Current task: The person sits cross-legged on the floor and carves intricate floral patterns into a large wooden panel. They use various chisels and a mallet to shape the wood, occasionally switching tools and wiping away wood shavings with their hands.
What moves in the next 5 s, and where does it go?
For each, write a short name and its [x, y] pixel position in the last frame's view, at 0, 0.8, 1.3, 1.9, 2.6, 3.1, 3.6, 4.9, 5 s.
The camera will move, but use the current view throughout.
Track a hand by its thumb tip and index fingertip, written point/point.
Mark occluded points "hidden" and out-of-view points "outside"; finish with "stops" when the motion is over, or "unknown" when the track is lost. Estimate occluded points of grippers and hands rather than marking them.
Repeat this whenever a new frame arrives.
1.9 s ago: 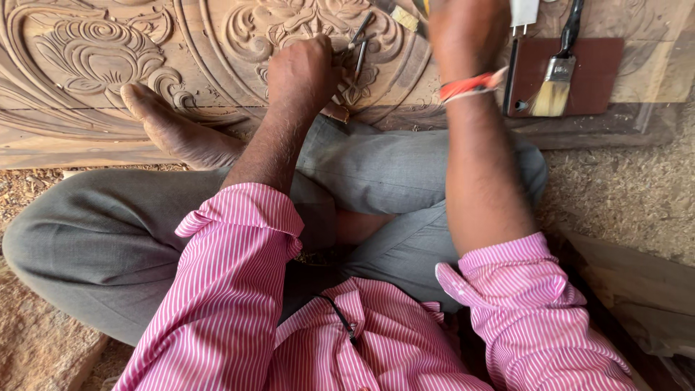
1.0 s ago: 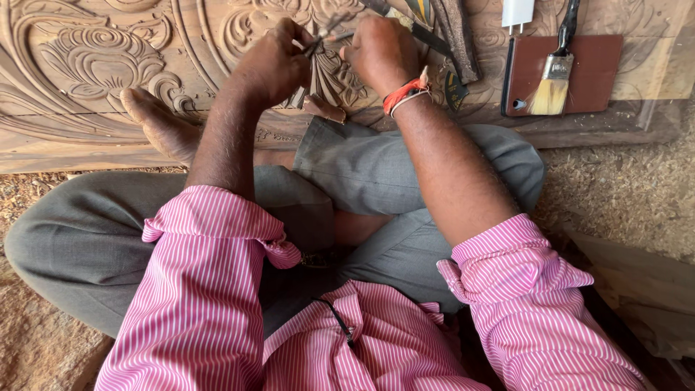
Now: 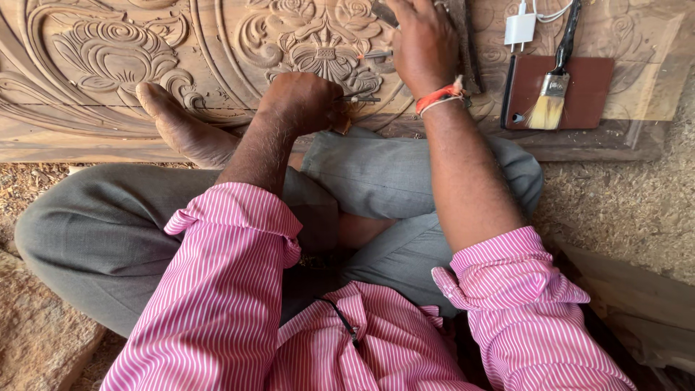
short white pencil: [376, 55] [376, 55] [394, 17] outside [495, 16] outside [290, 5] [268, 7] [268, 7]
thin black chisel: [350, 100] hidden hidden hidden outside outside [219, 31] stops
silver steel chisel: [364, 99] hidden hidden hidden outside [231, 9] outside stops
reddish-brown sandpaper block: [343, 123] hidden hidden [150, 16] [150, 16] [150, 16] [150, 16] hidden hidden
flat dark blade with tan tape wrap: [389, 15] outside [422, 13] outside outside outside [518, 10] stops
left hand: [344, 117]/[334, 105] [189, 2]/outside outside outside [238, 17]/[211, 10] outside [208, 6]/[162, 5] [219, 13]/[169, 21] [218, 13]/[169, 20]
right hand: [398, 33]/[394, 7] outside [412, 24]/[417, 16] [491, 4]/outside [509, 9]/[514, 1] [515, 5]/outside [326, 17]/[320, 3] [286, 24]/[286, 15] [287, 23]/[287, 14]

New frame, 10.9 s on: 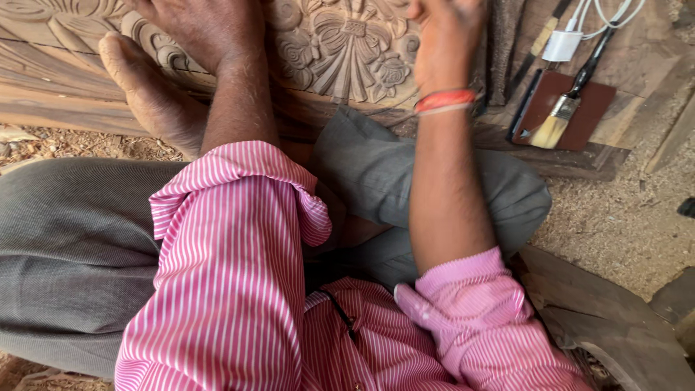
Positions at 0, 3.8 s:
right hand: outside outside/[394, 4]

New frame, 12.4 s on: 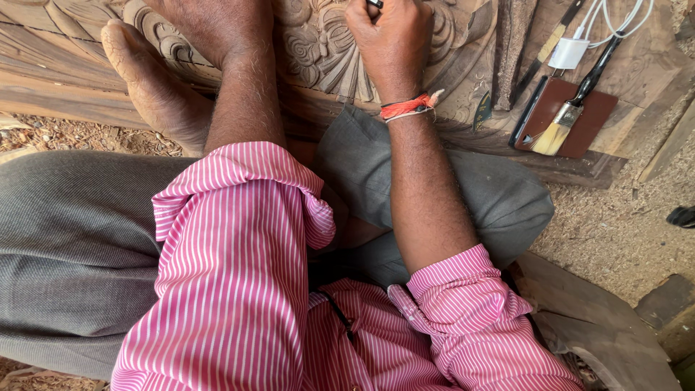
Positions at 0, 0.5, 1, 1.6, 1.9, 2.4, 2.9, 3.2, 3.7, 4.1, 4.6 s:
short white pencil: [374, 3] hidden hidden outside [403, 75] [328, 164] [333, 163] [336, 163] [353, 128] [356, 110] [351, 128]
right hand: outside/[373, 20] outside/[376, 10] outside outside [445, 81]/[438, 64] [334, 170]/[342, 162] [343, 183]/[345, 178] [339, 181]/[337, 176] [358, 146]/[344, 137] [350, 138]/[348, 124] [347, 160]/[343, 151]

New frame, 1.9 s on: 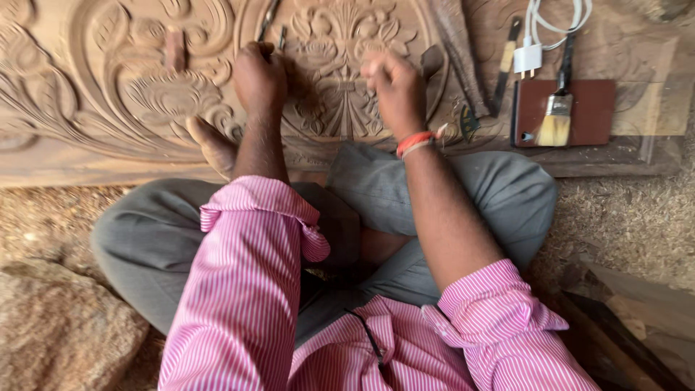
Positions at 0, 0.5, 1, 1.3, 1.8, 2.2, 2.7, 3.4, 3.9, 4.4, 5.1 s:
short white pencil: [352, 79] [333, 161] [342, 164] [347, 165] [349, 135] [345, 121] [353, 139] [364, 146] [351, 125] [330, 63] [319, 56]
left hand: [277, 51]/[265, 46] [306, 106]/[302, 87] [428, 30]/[429, 21] outside outside [276, 19]/[276, 13] [232, 159]/[223, 145] [228, 169]/[216, 150] [197, 125]/[171, 103] [205, 101]/[181, 83] [200, 105]/[178, 83]
right hand: [371, 67]/[366, 61] [335, 162]/[348, 161] [361, 183]/[366, 182] [352, 178]/[353, 178] [355, 146]/[346, 144] [348, 142]/[343, 133] [359, 164]/[354, 159] [370, 166]/[367, 165] [359, 120]/[358, 111] [325, 65]/[327, 54] [315, 55]/[318, 48]

